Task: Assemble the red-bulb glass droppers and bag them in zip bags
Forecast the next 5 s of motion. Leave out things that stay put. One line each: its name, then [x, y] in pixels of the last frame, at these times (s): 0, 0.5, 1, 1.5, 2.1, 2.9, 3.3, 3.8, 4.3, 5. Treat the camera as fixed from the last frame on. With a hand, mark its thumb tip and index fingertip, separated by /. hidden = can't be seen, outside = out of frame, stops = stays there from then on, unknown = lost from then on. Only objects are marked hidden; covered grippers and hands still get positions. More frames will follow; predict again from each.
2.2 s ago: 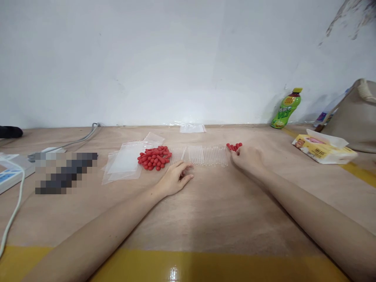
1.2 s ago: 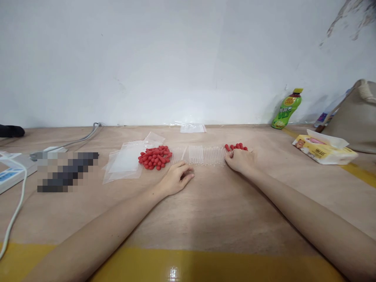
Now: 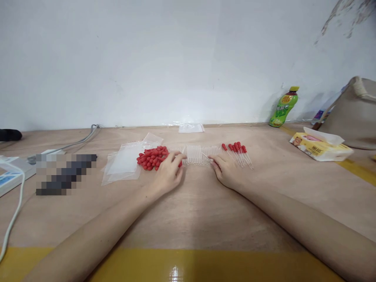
red rubber bulb: [180, 164] [189, 168] [187, 166] [189, 171] [188, 171] [189, 177] [194, 173] hidden hidden hidden
clear glass dropper tube: [207, 157] [201, 165] [199, 166] [199, 172] [200, 171] [199, 176] [204, 174] hidden hidden hidden
left hand: [180, 166]/[187, 159] [187, 172]/[193, 161] [190, 168]/[192, 166] [193, 172]/[194, 173] [193, 174]/[194, 167] [195, 180]/[198, 171] [195, 179]/[196, 165] [194, 179]/[197, 170] unknown
right hand: [214, 163]/[208, 158] [209, 169]/[206, 167] [206, 173]/[202, 172] [206, 173]/[203, 175] [207, 172]/[205, 173] [203, 175]/[206, 182] [209, 174]/[210, 179] [234, 149]/[238, 156] [228, 153]/[236, 159] [225, 153]/[225, 151]

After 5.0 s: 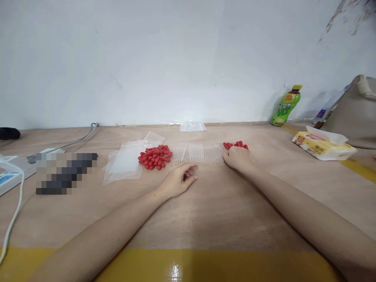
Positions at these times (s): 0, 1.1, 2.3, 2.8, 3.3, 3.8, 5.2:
red rubber bulb: hidden [181, 158] [189, 165] [191, 170] [191, 174] [192, 175] hidden
clear glass dropper tube: hidden [210, 156] [200, 168] [202, 170] [203, 173] [202, 175] hidden
left hand: [196, 177]/[199, 168] [181, 158]/[183, 158] [191, 169]/[193, 166] [195, 173]/[197, 171] [196, 177]/[198, 169] stops
right hand: [227, 152]/[227, 150] [218, 161]/[214, 159] [207, 173]/[205, 175] [209, 171]/[206, 172] [208, 173]/[208, 177] [205, 174]/[209, 181] [235, 150]/[243, 158]

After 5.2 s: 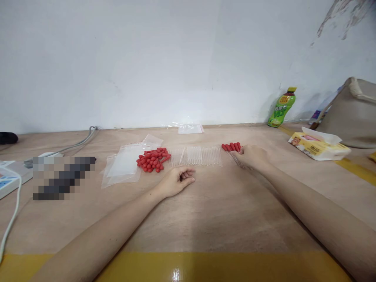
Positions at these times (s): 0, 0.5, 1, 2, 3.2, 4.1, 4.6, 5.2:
red rubber bulb: hidden hidden hidden [189, 168] [190, 169] [190, 176] [189, 177] [201, 161]
clear glass dropper tube: hidden hidden [209, 157] [204, 163] [200, 172] [202, 175] [200, 177] [211, 164]
left hand: [195, 179]/[196, 172] [194, 179]/[196, 173] [178, 162]/[180, 160] [191, 171]/[189, 167] [193, 172]/[194, 171] [196, 180]/[197, 174] [195, 181]/[197, 167] [194, 178]/[195, 168]
right hand: [233, 152]/[241, 160] [224, 159]/[225, 157] [215, 162]/[216, 163] [212, 168]/[207, 165] [206, 176]/[200, 175] [208, 175]/[208, 178] [203, 177]/[206, 183] [215, 163]/[217, 169]

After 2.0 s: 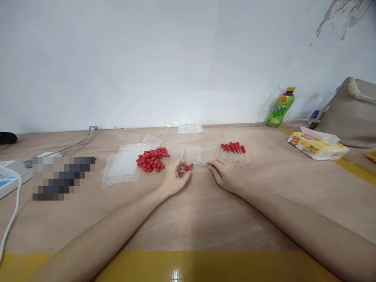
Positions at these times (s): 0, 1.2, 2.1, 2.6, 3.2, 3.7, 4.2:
red rubber bulb: [189, 168] [189, 169] [190, 175] [189, 177] [201, 161] hidden hidden
clear glass dropper tube: [204, 163] [199, 172] [201, 174] [200, 177] [211, 163] hidden hidden
left hand: [191, 171]/[189, 167] [192, 171]/[194, 171] [195, 179]/[197, 173] [195, 181]/[197, 166] [194, 178]/[195, 168] [195, 180]/[187, 177] [195, 180]/[189, 177]
right hand: [212, 167]/[206, 165] [205, 176]/[200, 175] [207, 175]/[207, 177] [202, 176]/[205, 183] [214, 163]/[216, 168] [234, 150]/[237, 153] [228, 151]/[235, 157]

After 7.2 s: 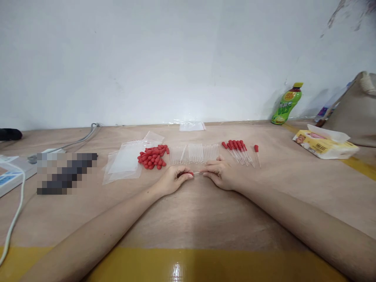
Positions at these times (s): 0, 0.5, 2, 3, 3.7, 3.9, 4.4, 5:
red rubber bulb: [256, 148] [256, 148] [256, 148] hidden [221, 144] stops
clear glass dropper tube: [258, 159] [258, 159] hidden hidden [226, 153] hidden hidden hidden
left hand: [192, 175]/[194, 177] [193, 176]/[194, 173] [193, 175]/[192, 169] [192, 175]/[193, 170] [193, 176]/[193, 170] [193, 176]/[193, 170] [179, 165]/[179, 166] [158, 157]/[157, 157]
right hand: [205, 173]/[200, 175] [205, 172]/[206, 174] [231, 149]/[233, 154] unknown

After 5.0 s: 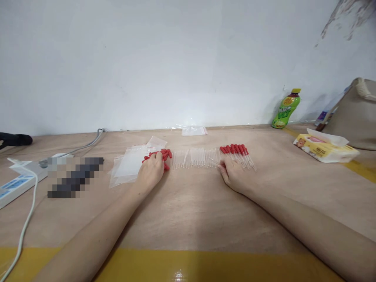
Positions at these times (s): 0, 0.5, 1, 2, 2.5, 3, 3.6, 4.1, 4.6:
clear glass dropper tube: [216, 164] [214, 163] [203, 174] [202, 179] [202, 180] [205, 172] hidden hidden hidden
left hand: [162, 161]/[161, 161] [187, 175]/[192, 172] [193, 174]/[193, 173] [198, 182]/[198, 182] [198, 182]/[198, 183] [194, 180]/[193, 169] [192, 179]/[192, 175] [192, 177]/[191, 174] [174, 168]/[169, 162]
right hand: [221, 166]/[221, 167] [221, 168]/[214, 162] [210, 177]/[207, 177] [208, 178]/[206, 181] [205, 179]/[207, 186] [209, 171]/[211, 177] [235, 152]/[238, 159] [231, 152]/[238, 161] [221, 154]/[223, 159]

